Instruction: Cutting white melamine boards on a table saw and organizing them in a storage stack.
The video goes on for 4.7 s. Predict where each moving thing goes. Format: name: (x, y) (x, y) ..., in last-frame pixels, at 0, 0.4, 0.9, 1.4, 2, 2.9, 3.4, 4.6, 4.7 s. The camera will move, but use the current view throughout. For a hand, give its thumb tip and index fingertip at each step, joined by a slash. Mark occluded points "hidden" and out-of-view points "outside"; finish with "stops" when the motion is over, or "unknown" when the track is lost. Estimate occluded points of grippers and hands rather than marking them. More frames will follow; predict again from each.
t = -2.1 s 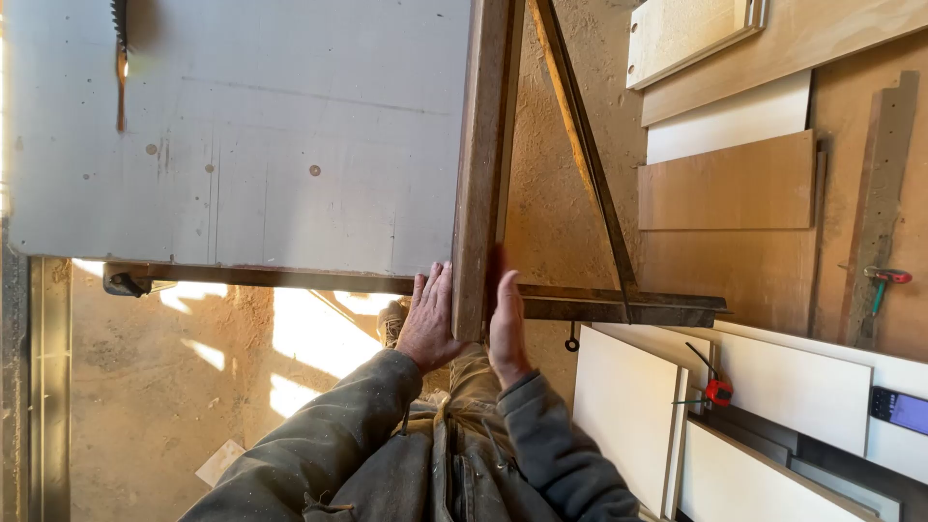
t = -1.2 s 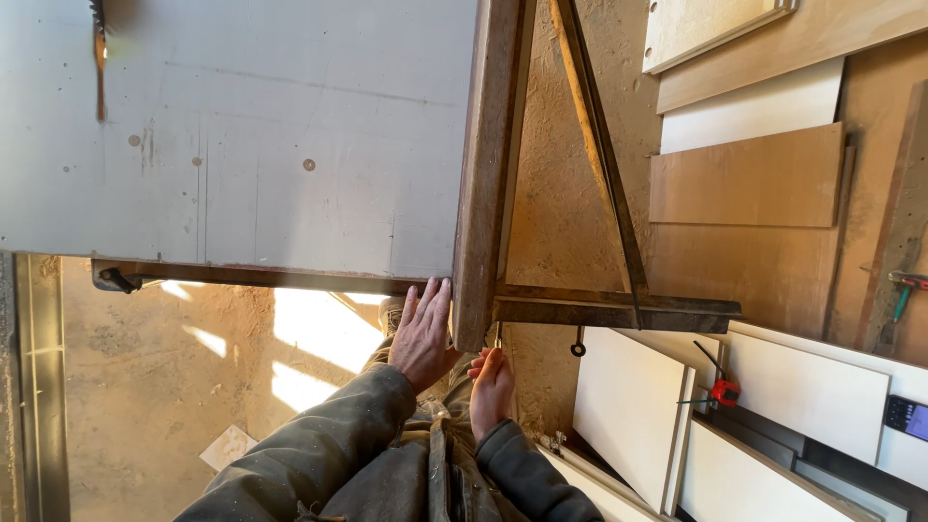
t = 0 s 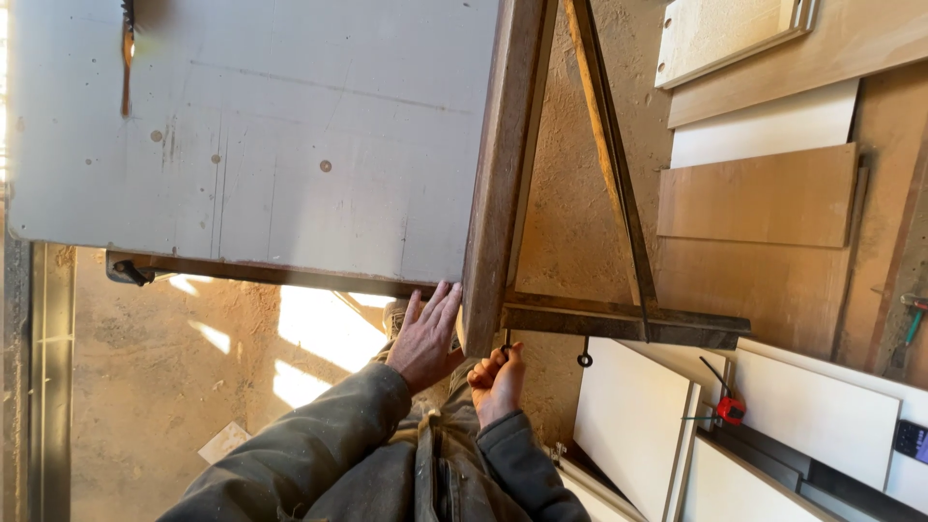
left hand: (472, 350)/(456, 288) (486, 361)/(462, 296) (466, 359)/(487, 327) (463, 360)/(491, 329) (458, 385)/(477, 342) (395, 517)/(385, 488) outside (247, 519)/(246, 512) (242, 520)/(244, 510)
right hand: (520, 340)/(501, 364) (519, 343)/(496, 356) (518, 334)/(498, 354) (516, 341)/(499, 353) (515, 346)/(487, 368) (451, 346)/(442, 322) (436, 332)/(430, 309) (186, 234)/(209, 237) (170, 244)/(193, 248)

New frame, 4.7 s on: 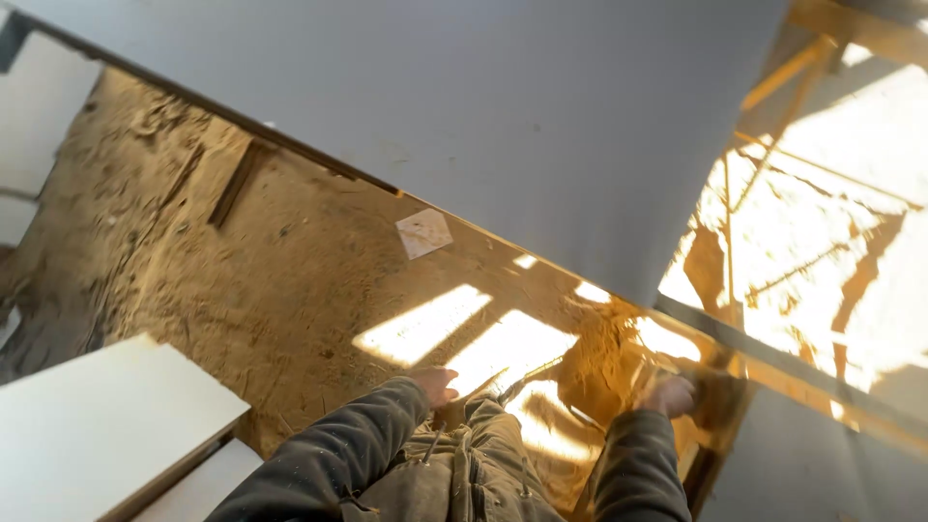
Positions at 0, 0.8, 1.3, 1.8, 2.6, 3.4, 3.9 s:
large white melamine board: (464, 101) (464, 101) (464, 101) (464, 101) outside outside outside
left hand: (454, 397)/(451, 379) (389, 292)/(390, 283) (335, 237)/(345, 237) (230, 183)/(239, 181) (6, 110)/(21, 109) outside outside
right hand: (680, 365)/(667, 373) (447, 259)/(425, 266) (435, 232)/(417, 245) (218, 161)/(233, 167) (82, 57)/(65, 30) (88, 57)/(98, 53) (83, 53)/(88, 58)

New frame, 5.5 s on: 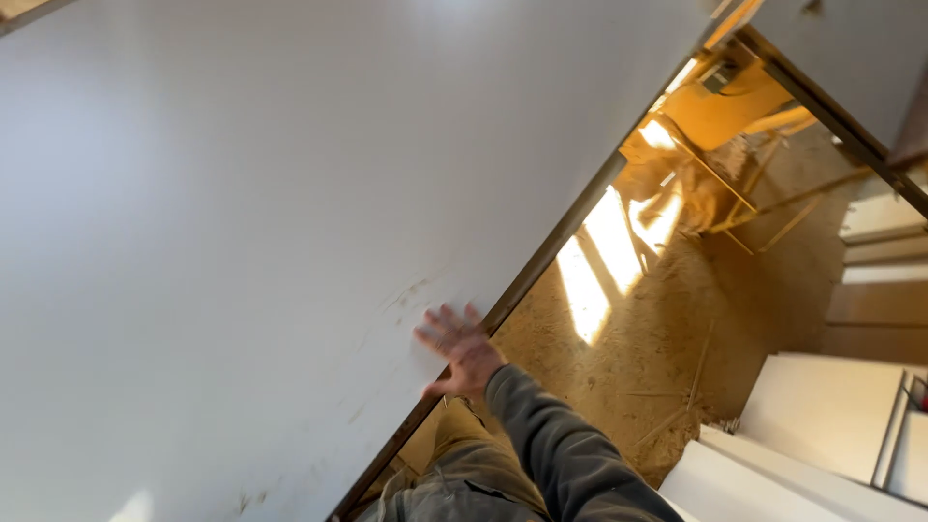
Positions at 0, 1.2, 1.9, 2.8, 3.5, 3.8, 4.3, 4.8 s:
large white melamine board: (276, 203) (433, 111) (501, 23) (560, 12) (600, 47) (619, 64) (648, 105) (723, 118)
left hand: (128, 497)/(129, 483) (505, 254)/(469, 233) (567, 145)/(542, 126) (557, 179)/(544, 199) unknown
right hand: (426, 392)/(418, 328) (574, 230)/(573, 211) (629, 90)/(616, 104) (630, 59)/(612, 78) (690, 80)/(669, 99) (718, 100)/(697, 115) (752, 129)/(732, 140) (793, 145)/(769, 156)

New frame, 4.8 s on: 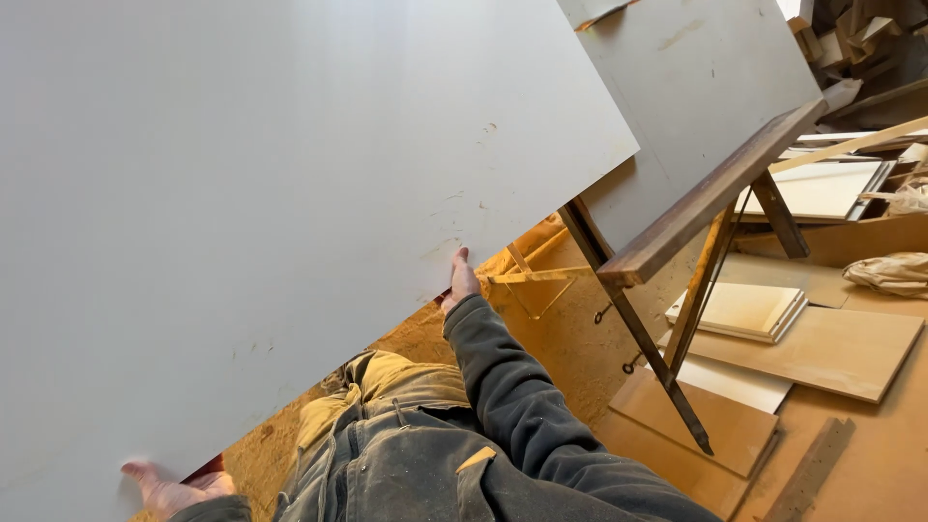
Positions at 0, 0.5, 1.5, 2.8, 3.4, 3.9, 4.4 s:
large white melamine board: (268, 188) (303, 234) (284, 281) outside outside outside outside
left hand: (115, 473)/(145, 446) (184, 521)/(207, 496) outside outside outside outside outside
right hand: (465, 247)/(444, 251) (504, 290)/(486, 292) (466, 294)/(447, 296) outside outside outside outside

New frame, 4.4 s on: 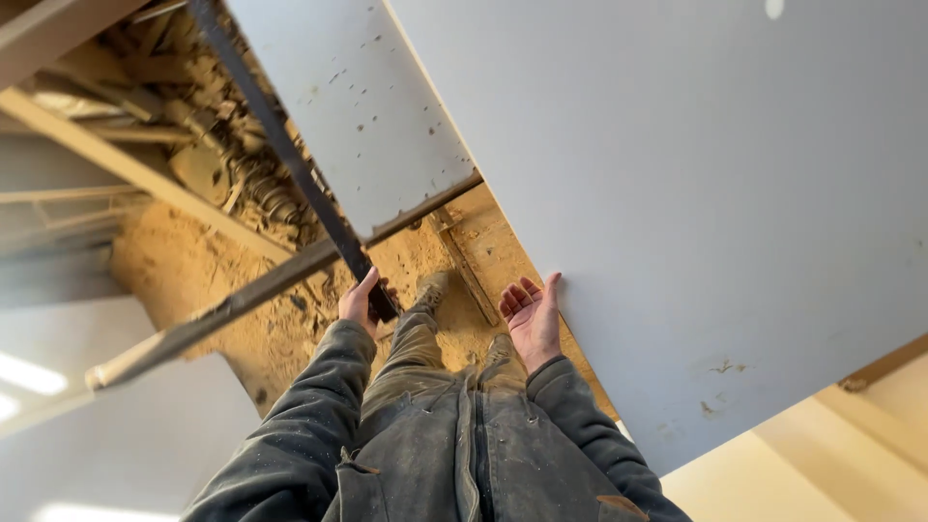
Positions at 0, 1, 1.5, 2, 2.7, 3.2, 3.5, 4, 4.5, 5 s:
large white melamine board: (710, 188) (670, 209) (668, 217) (631, 230) (673, 156) (670, 136) (664, 140) (658, 137) (641, 142) (651, 150)
metal-framed sliding saw table: (348, 116) (307, 66) outside outside stops
left hand: (373, 270)/(378, 277) (382, 278)/(371, 277) (384, 284)/(349, 300) (473, 238)/(462, 238) (461, 217)/(480, 178) (439, 201)/(454, 160) (427, 204)/(440, 168) (419, 199)/(436, 172) (419, 126)/(402, 90) (405, 90)/(360, 48)
right hand: (560, 275)/(525, 282) (547, 268)/(539, 257) (538, 273)/(529, 260) (558, 330)/(552, 316) (535, 317)/(523, 305) (522, 322)/(495, 304) (529, 358)/(517, 345) (525, 352)/(512, 341) (579, 383)/(596, 396) (635, 441)/(651, 481)

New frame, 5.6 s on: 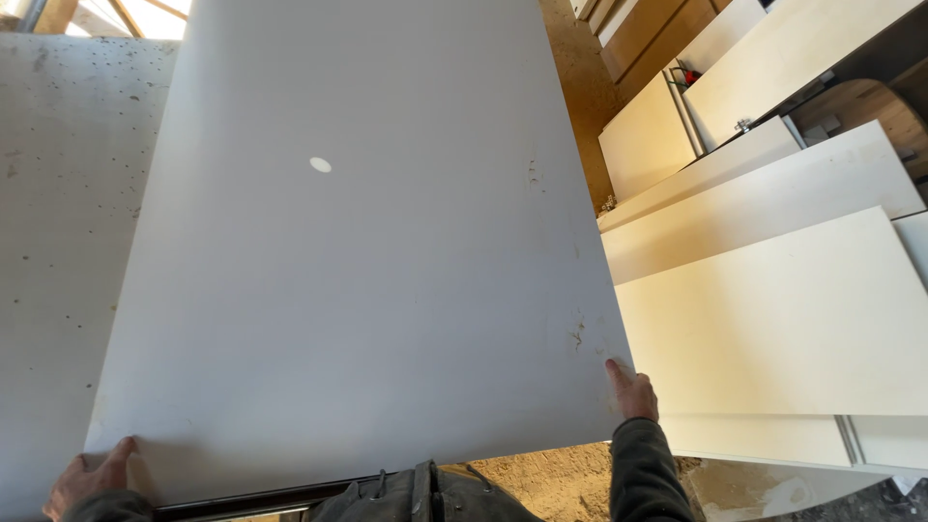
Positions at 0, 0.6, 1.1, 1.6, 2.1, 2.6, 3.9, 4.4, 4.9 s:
metal-framed sliding saw table: (65, 254) (65, 254) (65, 254) (59, 250) (67, 240) (77, 229) (97, 220) (94, 223) (74, 229)
left hand: (132, 436)/(77, 460) (268, 429)/(213, 416) (348, 487)/(330, 426) (341, 491)/(323, 433) (340, 493)/(324, 434) (338, 495)/(326, 435) (321, 469)/(330, 445) stops
right hand: (619, 390)/(645, 403) (599, 390)/(633, 398) (599, 381)/(631, 397) (600, 378)/(632, 395) (600, 376)/(633, 392) (603, 377)/(635, 393) (468, 444)/(455, 419) stops

